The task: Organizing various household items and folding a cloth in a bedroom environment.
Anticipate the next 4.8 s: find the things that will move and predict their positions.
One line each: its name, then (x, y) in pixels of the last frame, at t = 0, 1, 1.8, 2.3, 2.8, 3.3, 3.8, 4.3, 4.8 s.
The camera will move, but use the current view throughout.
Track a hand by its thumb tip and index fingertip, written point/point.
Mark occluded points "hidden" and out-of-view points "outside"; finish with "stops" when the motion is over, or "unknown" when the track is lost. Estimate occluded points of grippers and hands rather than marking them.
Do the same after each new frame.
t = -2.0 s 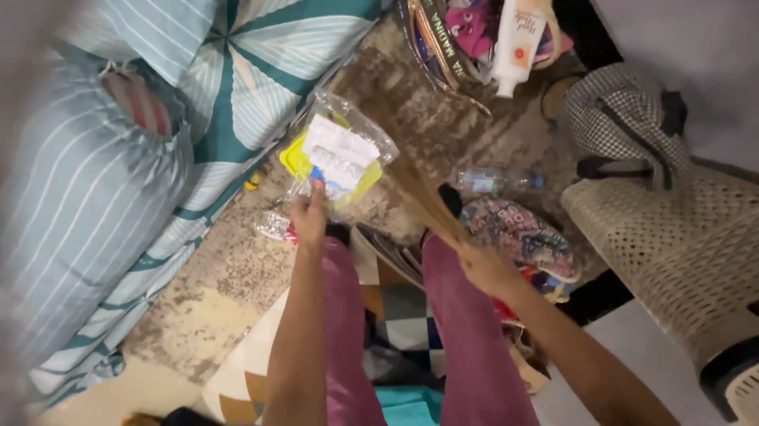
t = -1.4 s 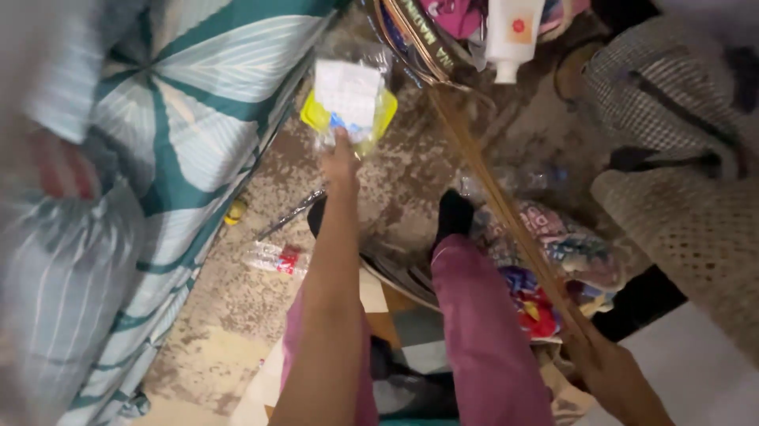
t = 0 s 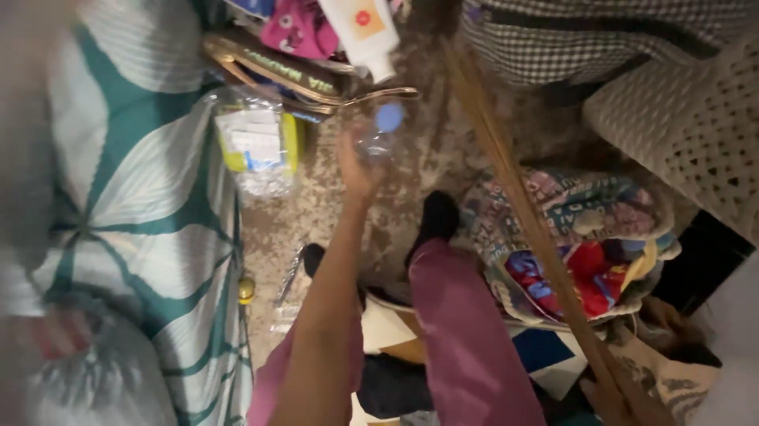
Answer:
stick broom with red handle: (540, 243) (510, 274) (565, 275) (602, 214) (484, 278) (489, 272) (509, 285) (476, 266) outside
clear bottle with blue cap: (377, 134) (333, 141) stops
black and white checkered bag: (587, 35) (587, 35) (423, 233) (450, 225) (450, 225) (419, 228) (596, 91) (584, 44) (584, 44)
left hand: (384, 152)/(366, 125) (572, 89)/(564, 11) (415, 221)/(413, 203) (475, 40)/(451, 40) (476, 44)/(465, 47) (397, 247)/(386, 208) (494, 149)/(521, 107) (578, 188)/(592, 157) (479, 276)/(475, 250)
right hand: (573, 394)/(585, 357) (534, 425)/(535, 400) (562, 422)/(577, 383) (595, 360)/(627, 315) (511, 386)/(514, 363) (500, 369)/(506, 339) (496, 340)/(510, 297) (447, 325)/(456, 303) outside

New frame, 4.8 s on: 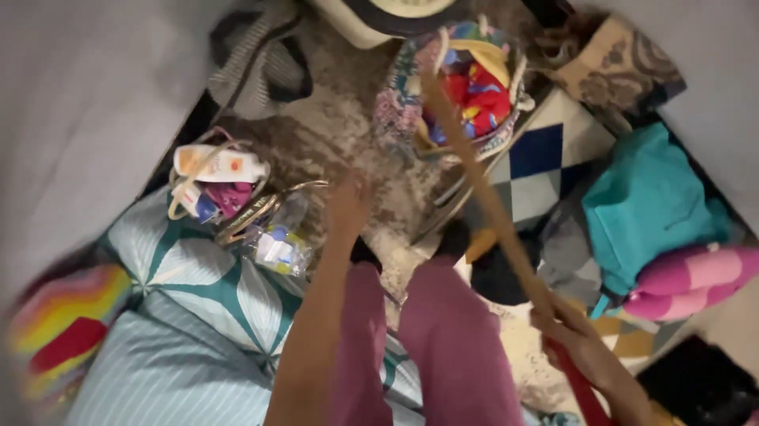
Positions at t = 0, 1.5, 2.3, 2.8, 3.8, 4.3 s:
stick broom with red handle: (498, 219) (436, 167) (482, 257) (416, 129) (375, 206) (439, 237)
colorful tote with rope handles: (457, 92) (452, 204) (509, 57) (475, 63) stops
left hand: (369, 182)/(362, 174) (492, 259)/(496, 241) (561, 112)/(553, 105) (387, 302)/(375, 290) (399, 421)/(393, 415) (473, 390)/(465, 387)
right hand: (535, 319)/(531, 310) (472, 211)/(476, 205) (541, 293)/(526, 279) (461, 192)/(457, 166) (404, 233)/(407, 217) (463, 249)/(468, 236)

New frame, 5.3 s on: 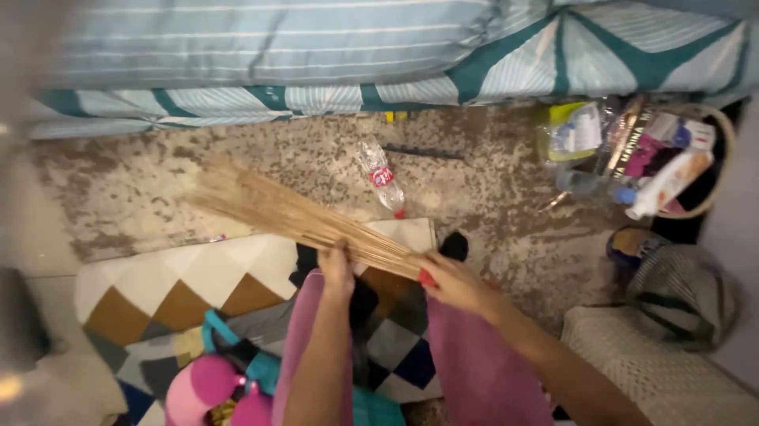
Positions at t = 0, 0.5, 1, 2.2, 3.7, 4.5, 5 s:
stick broom with red handle: (320, 227) (314, 221) (314, 221) (314, 221) (474, 249) (404, 277) (164, 243)
clear bottle with red cap: (381, 178) (387, 183) (401, 198) (561, 191) (566, 174) stops
small yellow bottle: (395, 116) (390, 124) (575, 93) (559, 59) stops
thin dark wrapped stick: (423, 151) (423, 151) (423, 151) (446, 155) hidden hidden hidden
left hand: (346, 238)/(339, 234) (391, 191)/(403, 172) (397, 201)/(401, 185) (426, 161)/(432, 150) (379, 249)/(380, 241) (262, 269)/(267, 257) (103, 320)/(115, 303)
right hand: (424, 288)/(407, 257) (396, 134)/(387, 112) (556, 86)/(584, 81) (566, 201)/(576, 196) (518, 376)/(532, 337) (431, 351)/(449, 318) (257, 292)/(272, 282)

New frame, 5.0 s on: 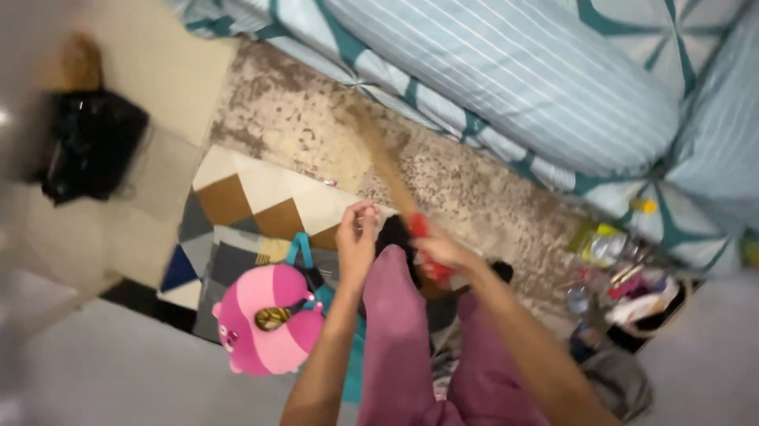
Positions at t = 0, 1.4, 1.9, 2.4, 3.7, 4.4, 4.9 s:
stick broom with red handle: (395, 183) (309, 71) (330, 129) (283, 211) (220, 212) stops
black cloth: (397, 237) (397, 237) (397, 237) (397, 237) (358, 276) (328, 240) (322, 82)
pink neck pillow: (268, 319) (268, 319) (268, 319) (268, 319) (275, 292) (207, 196) outside
teal bag with mustard cloth inside: (346, 343) (346, 343) (346, 343) (346, 343) (346, 343) (319, 318) (244, 112)
left hand: (370, 214)/(373, 207) (466, 253)/(462, 251) (452, 260)/(449, 256) (419, 287)/(417, 287) (367, 287)/(369, 287) (319, 260)/(314, 252) (305, 104)/(284, 113)
right hand: (414, 245)/(415, 242) (370, 52)/(357, 43) (412, 96)/(390, 83) (386, 208)/(365, 191) (272, 280)/(277, 275) (254, 212)/(255, 207) (325, 53)/(329, 49)

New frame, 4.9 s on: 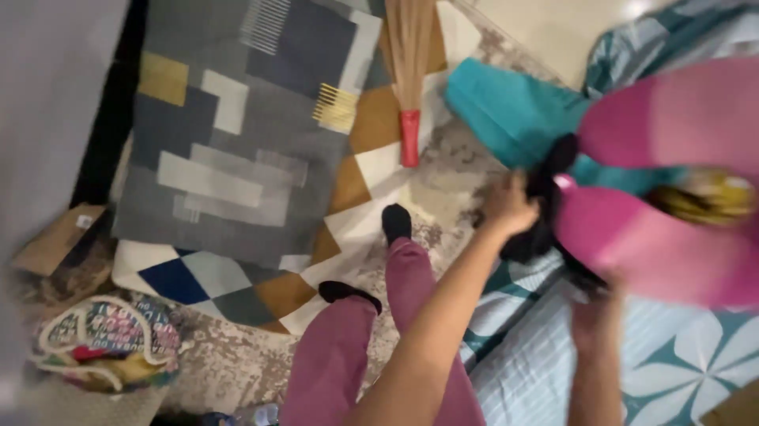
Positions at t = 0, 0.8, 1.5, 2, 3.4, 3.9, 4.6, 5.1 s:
stick broom with red handle: (409, 59) (424, 71) (316, 227) (522, 64) (252, 194) (279, 214) (420, 172) (582, 195)
black cloth: (540, 207) (451, 192) stops
pink neck pillow: (670, 183) (544, 190) stops
teal bag with mustard cloth inside: (534, 118) (506, 124) stops
gray geometric pillow: (243, 130) (270, 140) (183, 318) (172, 240) (279, 148) stops
brown patterned paper bag: (65, 254) (65, 254) (65, 254) hidden (114, 249) (67, 241) (68, 214) (68, 214)
left hand: (536, 203)/(524, 169) (265, 211)/(278, 195) outside outside (77, 287)/(61, 292) outside (242, 307)/(240, 297) (419, 245)/(421, 227)
right hand: (617, 274)/(607, 263) (417, 127)/(429, 114) (382, 251)/(389, 244) (513, 152)/(511, 170) (225, 305)/(229, 307) (275, 318)/(290, 319) (461, 266)/(466, 259) (558, 304)/(558, 305)

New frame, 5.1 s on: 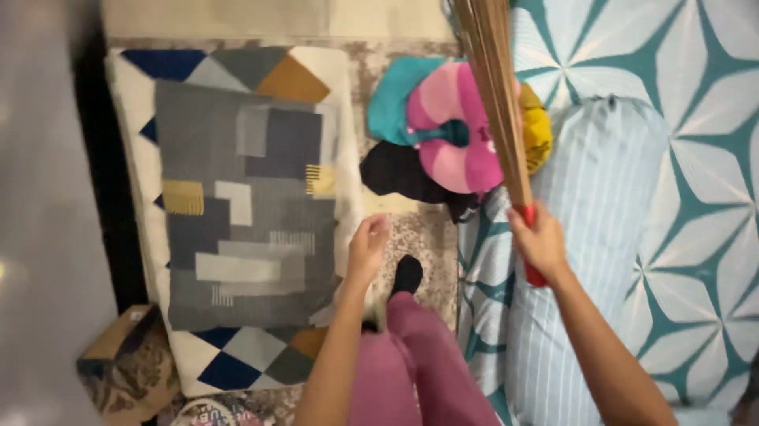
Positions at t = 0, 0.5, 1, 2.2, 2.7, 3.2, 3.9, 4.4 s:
stick broom with red handle: (500, 112) (517, 18) (478, 3) stops
pink neck pillow: (457, 128) (457, 128) (462, 127) (157, 230) stops
teal bag with mustard cloth inside: (401, 101) (401, 101) (401, 101) (401, 101) (401, 101) (436, 93) (307, 153) (132, 376)
left hand: (384, 228)/(380, 214) (459, 147)/(452, 140) (509, 124)/(444, 118) (238, 243)/(198, 231) (462, 151)/(448, 142) (472, 149)/(462, 140) (386, 226)/(363, 206) (132, 345)/(127, 342)
right hand: (510, 208)/(516, 210) (549, 97)/(571, 54) (538, 96)/(551, 75) (277, 180)/(273, 160) (523, 100)/(540, 73) (504, 112)/(501, 99) (360, 136)/(360, 136) (146, 255)/(136, 242)

